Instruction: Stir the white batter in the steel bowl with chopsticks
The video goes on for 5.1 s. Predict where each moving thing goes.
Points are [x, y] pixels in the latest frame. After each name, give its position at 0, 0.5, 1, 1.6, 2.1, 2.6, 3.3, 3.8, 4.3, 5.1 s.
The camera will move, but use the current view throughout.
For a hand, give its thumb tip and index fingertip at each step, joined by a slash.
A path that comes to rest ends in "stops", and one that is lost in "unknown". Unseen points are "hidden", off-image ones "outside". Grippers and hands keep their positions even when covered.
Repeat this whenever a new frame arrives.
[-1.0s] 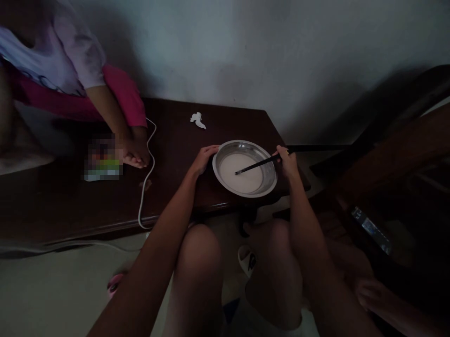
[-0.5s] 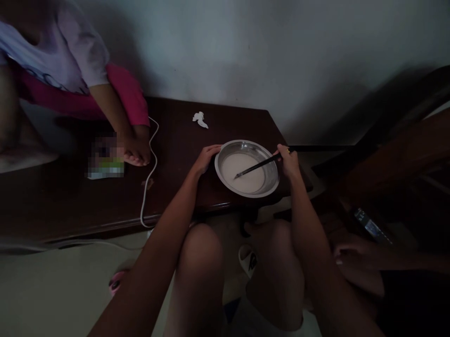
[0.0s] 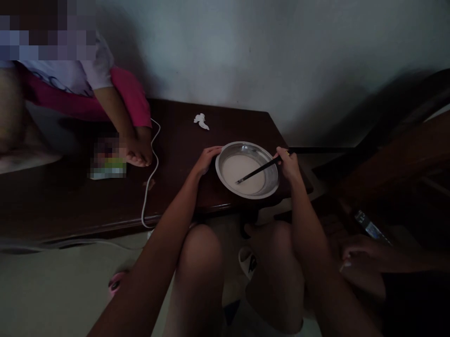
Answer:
pair of black chopsticks: [265, 167] [265, 163] [270, 160] [264, 154] [259, 146] [266, 145] [268, 148] [270, 158] [265, 151] [269, 154]
right hand: [278, 145]/[275, 157] [278, 145]/[275, 157] [285, 144]/[282, 156] [270, 133]/[270, 148] [254, 124]/[260, 135] [254, 124]/[262, 136] [282, 127]/[277, 142] [279, 133]/[277, 147] stops

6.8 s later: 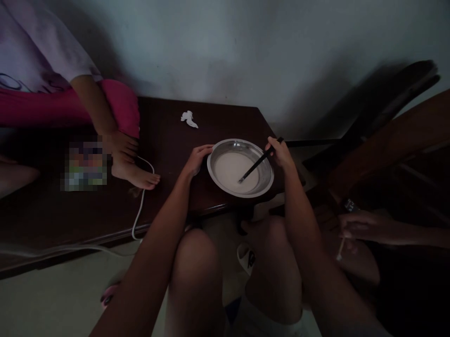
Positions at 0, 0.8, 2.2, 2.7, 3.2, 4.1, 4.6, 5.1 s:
pair of black chopsticks: [261, 160] [259, 156] [258, 149] [258, 158] [260, 158] [259, 159] [259, 155] [258, 154]

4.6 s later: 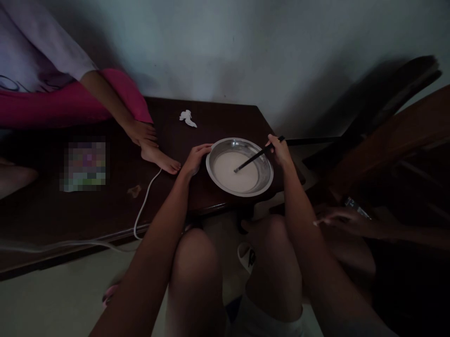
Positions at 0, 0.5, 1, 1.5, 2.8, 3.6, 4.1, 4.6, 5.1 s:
right hand: [268, 133]/[266, 146] [267, 132]/[266, 145] [261, 130]/[263, 142] [262, 125]/[261, 138] [263, 131]/[263, 143] [264, 132]/[265, 143] [264, 131]/[264, 143] [265, 132]/[266, 144] [268, 132]/[266, 144]

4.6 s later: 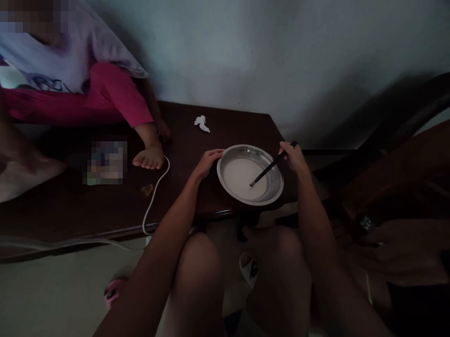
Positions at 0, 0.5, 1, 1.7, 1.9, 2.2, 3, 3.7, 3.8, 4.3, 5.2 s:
pair of black chopsticks: [273, 164] [268, 164] [273, 157] [267, 159] [274, 162] [273, 161] [277, 164] [270, 156] [278, 155] [277, 159] [272, 163]
right hand: [278, 141]/[278, 153] [281, 141]/[278, 153] [287, 138]/[282, 151] [284, 141]/[278, 153] [286, 140]/[279, 154] [285, 140]/[279, 154] [287, 141]/[283, 154] [286, 139]/[281, 151] [291, 138]/[285, 152] [288, 139]/[283, 153] [283, 141]/[280, 154]

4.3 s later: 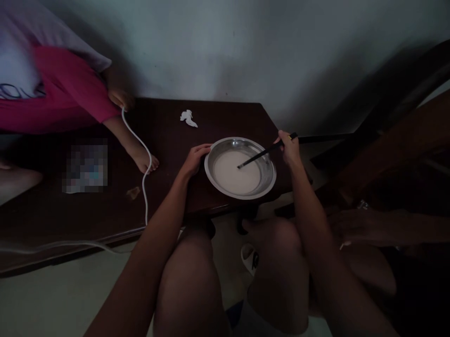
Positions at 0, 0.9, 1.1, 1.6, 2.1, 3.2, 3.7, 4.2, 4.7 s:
pair of black chopsticks: [267, 151] [263, 155] [256, 153] [259, 152] [258, 156] [264, 159] [254, 154] [255, 153] [257, 150]
right hand: [277, 129]/[274, 144] [271, 131]/[271, 145] [268, 130]/[266, 144] [270, 130]/[268, 145] [267, 133]/[266, 146] [272, 132]/[271, 146] [269, 132]/[266, 145] [269, 132]/[266, 145] [263, 127]/[264, 140]

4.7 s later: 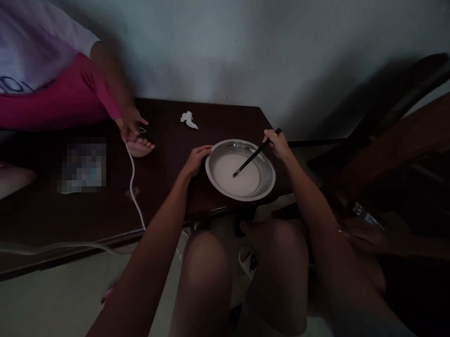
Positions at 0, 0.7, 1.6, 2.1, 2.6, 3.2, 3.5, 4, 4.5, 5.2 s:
pair of black chopsticks: [257, 153] [250, 155] [250, 143] [251, 145] [256, 146] [254, 157] [259, 144] [258, 142] [258, 139] [263, 156]
right hand: [264, 130]/[264, 143] [251, 128]/[254, 140] [256, 120]/[257, 133] [255, 122]/[257, 135] [259, 122]/[261, 137] [254, 129]/[257, 142] [260, 122]/[263, 136] [260, 119]/[262, 134] [264, 116]/[265, 131] [261, 129]/[265, 142]

